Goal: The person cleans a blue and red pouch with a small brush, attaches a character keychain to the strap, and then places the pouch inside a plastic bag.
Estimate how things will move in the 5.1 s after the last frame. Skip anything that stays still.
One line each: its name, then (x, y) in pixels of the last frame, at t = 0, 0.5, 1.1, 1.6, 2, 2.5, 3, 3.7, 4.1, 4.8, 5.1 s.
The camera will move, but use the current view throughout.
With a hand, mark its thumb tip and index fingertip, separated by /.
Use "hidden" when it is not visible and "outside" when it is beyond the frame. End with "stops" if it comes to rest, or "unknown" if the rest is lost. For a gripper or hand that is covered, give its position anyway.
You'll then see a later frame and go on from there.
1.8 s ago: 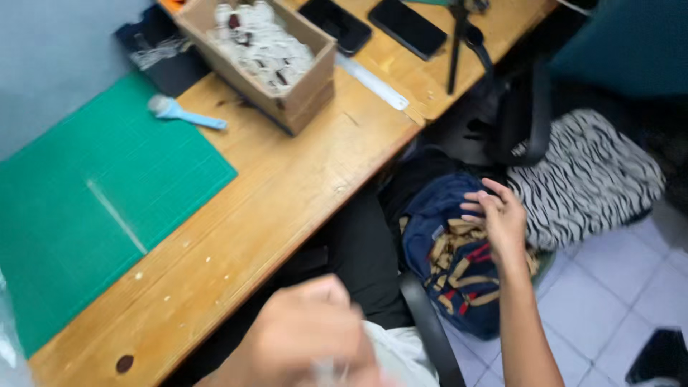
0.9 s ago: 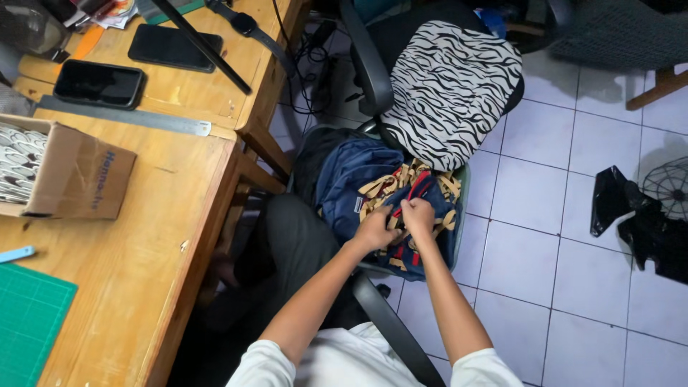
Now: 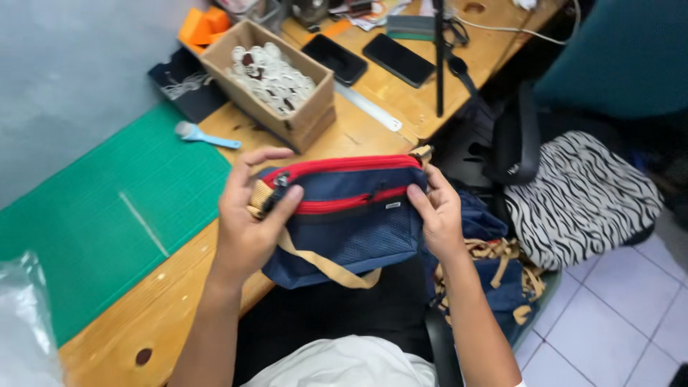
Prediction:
navy pouch with red zippers and tan strap: (344, 220) outside (172, 166) (175, 178) (169, 174) (173, 168) (179, 168) (177, 167) (176, 168) (180, 171) (167, 170)
small light blue brush: (205, 137) (205, 137) (205, 137) (277, 100) (284, 82) (268, 99) (271, 96) (270, 98) (263, 104) (270, 118) (266, 124)
left hand: (288, 184)/(274, 150) outside (95, 176)/(83, 174) (104, 175)/(105, 177) (99, 165)/(100, 163) (86, 159)/(94, 157) (100, 163)/(109, 161) (93, 159)/(102, 155) (100, 164)/(107, 159) (111, 166)/(112, 152) (93, 165)/(99, 150)
right hand: (410, 181)/(411, 156) (54, 50)/(59, 35) (184, 118)/(192, 93) (198, 104)/(206, 105) (248, 82)/(252, 87) (204, 115)/(212, 115) (204, 110)/(212, 113) (201, 110)/(213, 114) (198, 116)/(196, 83) (209, 114)/(197, 113) (205, 117)/(200, 119)

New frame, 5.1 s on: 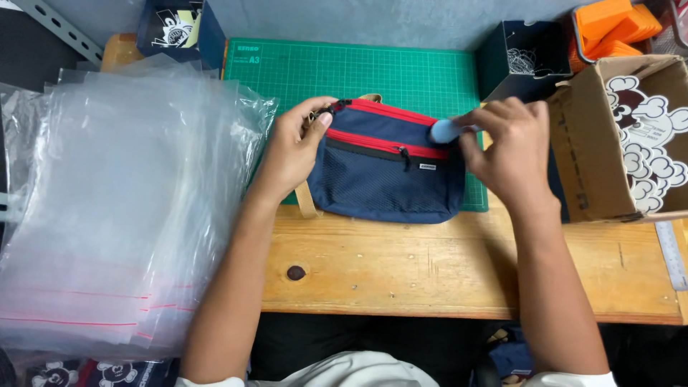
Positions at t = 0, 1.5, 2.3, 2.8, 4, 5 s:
navy pouch with red zippers and tan strap: (387, 163) (409, 157) (416, 139) (425, 133) (403, 128) (411, 118)
small light blue brush: (453, 130) (510, 90) (508, 88) (512, 86) (464, 88) (443, 166)
left hand: (325, 113)/(338, 99) (326, 107)/(336, 85) (345, 134)/(345, 92) (362, 150)/(349, 82) (361, 134)/(364, 81) (370, 143)/(372, 94)
right hand: (462, 133)/(458, 133) (492, 105)/(479, 111) (482, 96)/(482, 108) (488, 95)/(488, 107) (447, 140)/(450, 105) (392, 170)/(399, 172)

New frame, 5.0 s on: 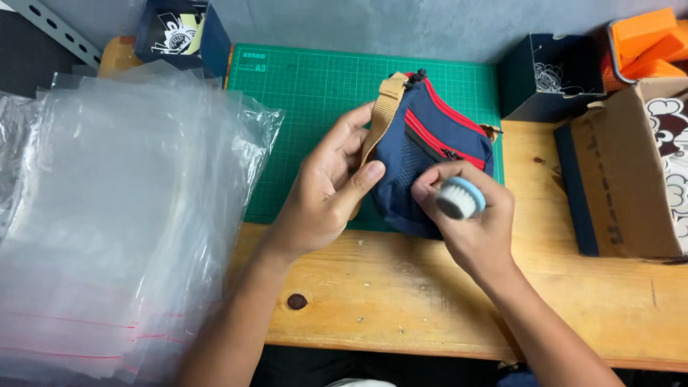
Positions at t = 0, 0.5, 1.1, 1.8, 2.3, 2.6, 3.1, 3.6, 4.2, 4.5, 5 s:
navy pouch with red zippers and tan strap: (432, 148) (454, 150) (448, 152) (450, 154) (454, 154) (449, 150) (449, 150) (448, 157) (427, 171) (437, 169) (440, 168)
small light blue brush: (462, 198) (431, 190) (426, 193) (433, 185) (427, 177) (424, 171) (412, 175) (402, 190) (418, 148) (424, 144) (426, 143)
left hand: (384, 176)/(387, 118) (396, 178)/(399, 130) (411, 177)/(393, 115) (399, 176)/(381, 116) (392, 166)/(378, 108) (375, 159)/(370, 119) (379, 158)/(377, 119) (376, 156)/(367, 113) (362, 162)/(359, 119) (371, 152)/(363, 108) (375, 151)/(365, 110)
right hand: (405, 198)/(412, 201) (413, 197)/(419, 194) (410, 180)/(414, 182) (411, 183)/(409, 191) (426, 163)/(426, 159) (429, 166)/(438, 147) (420, 179)/(426, 163) (442, 143)/(451, 142) (429, 152)/(434, 140) (434, 146)/(435, 133) (440, 149)/(442, 134)

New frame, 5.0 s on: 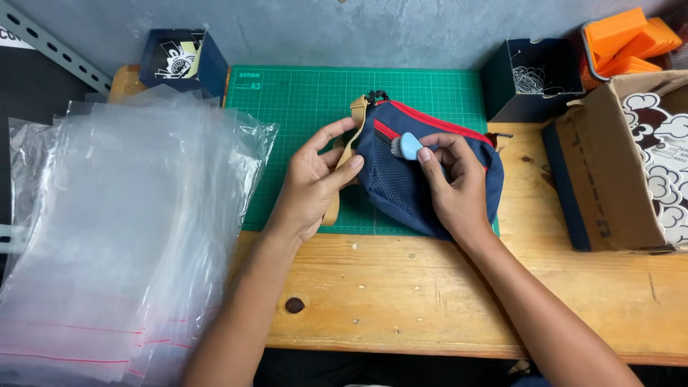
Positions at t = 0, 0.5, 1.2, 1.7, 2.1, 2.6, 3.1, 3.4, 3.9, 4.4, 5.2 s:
navy pouch with red zippers and tan strap: (424, 170) (404, 172) (368, 142) (384, 134) (392, 146) (388, 146) (387, 148) (405, 153) (366, 155) (367, 148) (377, 141)
small light blue brush: (410, 147) (448, 139) (456, 143) (515, 124) (518, 126) (516, 127) (519, 130) (510, 129) (427, 179) (460, 136) (490, 118)
left hand: (360, 157)/(350, 119) (347, 145)/(340, 101) (290, 141)/(270, 87) (281, 132)/(278, 83) (300, 132)/(292, 83) (297, 130)/(288, 84) (301, 124)/(285, 89) (360, 142)/(295, 83) (409, 196)/(375, 128) (321, 161)/(319, 129) (296, 134)/(296, 108)
right hand: (423, 151)/(424, 138) (461, 134)/(496, 121) (441, 148)/(456, 161) (488, 147)/(501, 180) (497, 148)/(507, 178) (494, 148)/(510, 178) (498, 145)/(494, 172) (476, 140)/(474, 128) (426, 179)/(413, 136) (446, 138)/(452, 122) (466, 136)/(470, 134)

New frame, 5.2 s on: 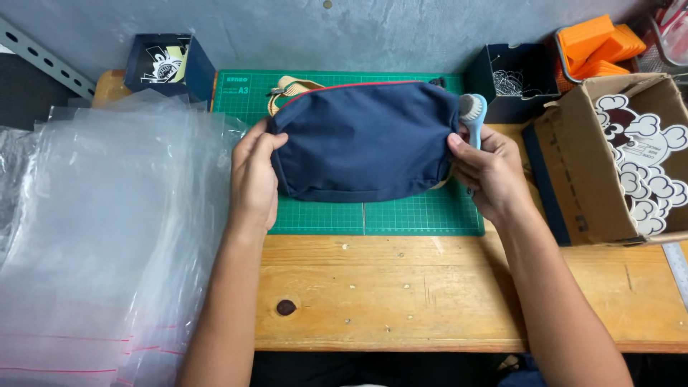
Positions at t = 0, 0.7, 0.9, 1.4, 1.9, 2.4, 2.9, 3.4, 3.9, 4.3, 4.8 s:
navy pouch with red zippers and tan strap: (365, 142) (366, 150) (365, 156) (377, 152) (389, 156) (394, 148) (398, 147) (400, 146) (394, 145) (393, 145) (392, 150)
small light blue brush: (473, 118) (469, 121) (456, 121) (356, 163) (375, 175) (367, 204) (370, 229) (349, 197) (365, 206) (351, 196) (389, 180)
left hand: (285, 135)/(285, 110) (297, 109)/(289, 117) (295, 135)/(308, 162) (305, 135)/(309, 167) (330, 204)/(317, 215) (339, 179)/(342, 171) (345, 171)/(348, 163) (342, 171)/(343, 164) (339, 168)/(337, 164) (337, 169)/(336, 162) (332, 176)/(338, 165)
right hand: (451, 136)/(455, 134) (451, 126)/(454, 139) (449, 132)/(447, 112) (357, 199)/(347, 173) (371, 193)/(370, 171) (365, 209)/(361, 193) (384, 203)/(368, 210) (344, 216)/(356, 212) (375, 194)/(371, 184) (365, 192)/(369, 191) (402, 171)/(407, 172)

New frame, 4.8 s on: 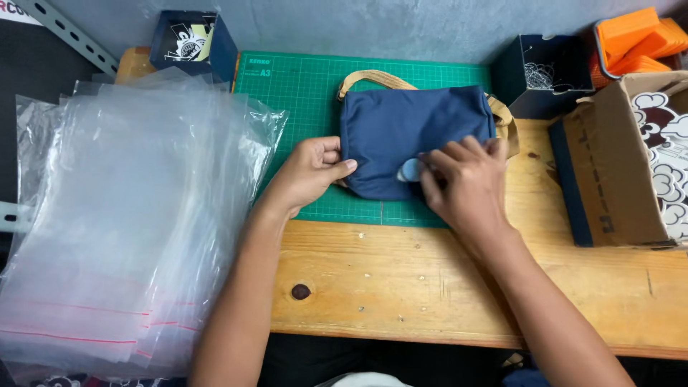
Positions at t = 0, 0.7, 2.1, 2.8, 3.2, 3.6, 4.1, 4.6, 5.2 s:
navy pouch with red zippers and tan strap: (416, 140) (433, 142) (393, 151) (391, 151) (391, 151) (391, 151) (388, 154) (410, 127) (394, 106)
small light blue brush: (413, 170) (392, 154) (515, 115) (490, 126) (474, 164) (419, 193) (469, 148) (496, 137) (495, 135)
left hand: (354, 163)/(361, 152) (369, 179)/(369, 168) (359, 160)/(368, 128) (395, 192)/(404, 156) (408, 207)/(403, 154) (402, 211)/(405, 154) (335, 145)/(315, 92) (337, 123)/(333, 111) (343, 108)/(331, 99)
right hand: (427, 161)/(431, 162) (387, 159)/(381, 166) (490, 122)/(496, 117) (476, 129)/(487, 117) (476, 175)/(470, 163) (447, 189)/(444, 178) (459, 163)/(468, 136) (503, 136)/(518, 115) (470, 154)/(479, 92)

